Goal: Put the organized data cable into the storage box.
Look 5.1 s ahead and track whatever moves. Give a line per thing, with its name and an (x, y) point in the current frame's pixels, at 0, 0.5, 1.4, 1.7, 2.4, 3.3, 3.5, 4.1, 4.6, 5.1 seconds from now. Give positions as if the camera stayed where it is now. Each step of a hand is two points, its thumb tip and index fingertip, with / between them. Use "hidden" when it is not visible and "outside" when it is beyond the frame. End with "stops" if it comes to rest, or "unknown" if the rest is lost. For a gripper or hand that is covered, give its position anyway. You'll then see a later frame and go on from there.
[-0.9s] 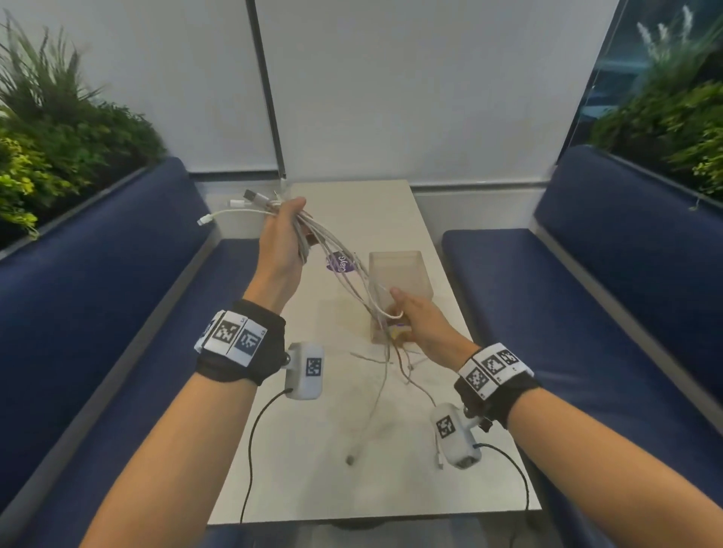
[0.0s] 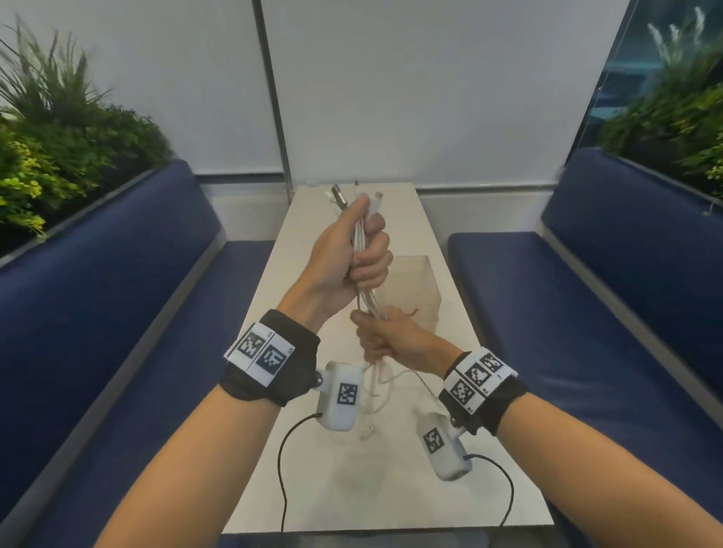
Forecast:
bundle of white data cables: (366, 292) (374, 307) (406, 325) (403, 349) (411, 339) (389, 306) (377, 307) (369, 300) (363, 305) (365, 309)
left hand: (372, 202)/(371, 237) (388, 327)/(362, 353) (414, 343)/(387, 348) (403, 386)/(368, 385) (411, 367)/(407, 351) (390, 316)/(397, 315) (373, 312)/(378, 319) (356, 289)/(354, 307) (350, 280)/(353, 304) (357, 283)/(351, 303)
right hand: (344, 320)/(371, 335) (385, 307)/(380, 306) (388, 338)/(381, 338) (361, 306)/(365, 349) (410, 381)/(399, 347) (367, 332)/(399, 307) (370, 340)/(378, 320) (386, 309)/(366, 308) (403, 313)/(404, 315) (406, 312)/(404, 317)

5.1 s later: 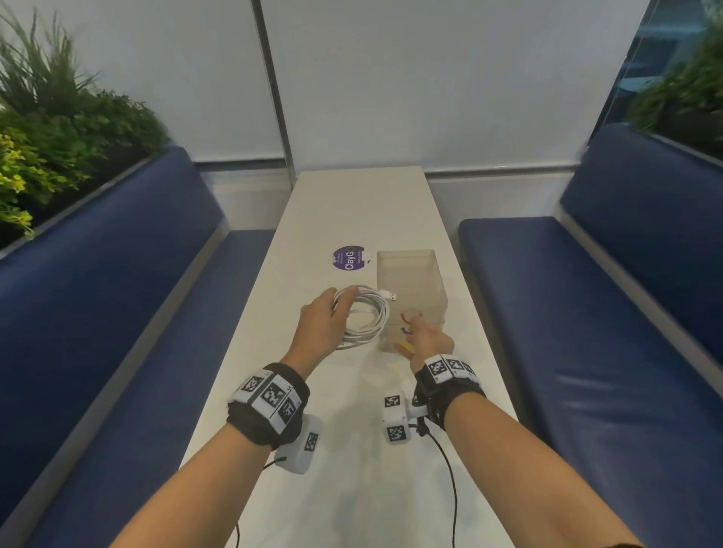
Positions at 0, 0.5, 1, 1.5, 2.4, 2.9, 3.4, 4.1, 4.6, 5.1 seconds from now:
bundle of white data cables: (361, 315) (419, 316) (426, 327) (430, 319) (424, 313) (429, 316) (417, 302) (419, 309) (418, 305) (414, 296)
clear plastic storage box drawer: (411, 289) (420, 317) (419, 318) (420, 313) (419, 313) (419, 311) (418, 311) (418, 312) (417, 309) hidden
left hand: (352, 287)/(346, 308) (427, 320)/(413, 307) (438, 334)/(431, 324) (421, 340)/(445, 304) (429, 336)/(419, 336) (414, 337)/(425, 319) (416, 322)/(417, 321) (420, 335)/(402, 308) (393, 352)/(400, 331) unknown
right hand: (409, 315)/(407, 320) (417, 348)/(414, 350) (419, 350)/(418, 340) (423, 349)/(421, 336) (427, 346)/(418, 343) (421, 347)/(415, 338) (425, 353)/(417, 343) (416, 347)/(415, 337) (414, 342)/(413, 335) unknown

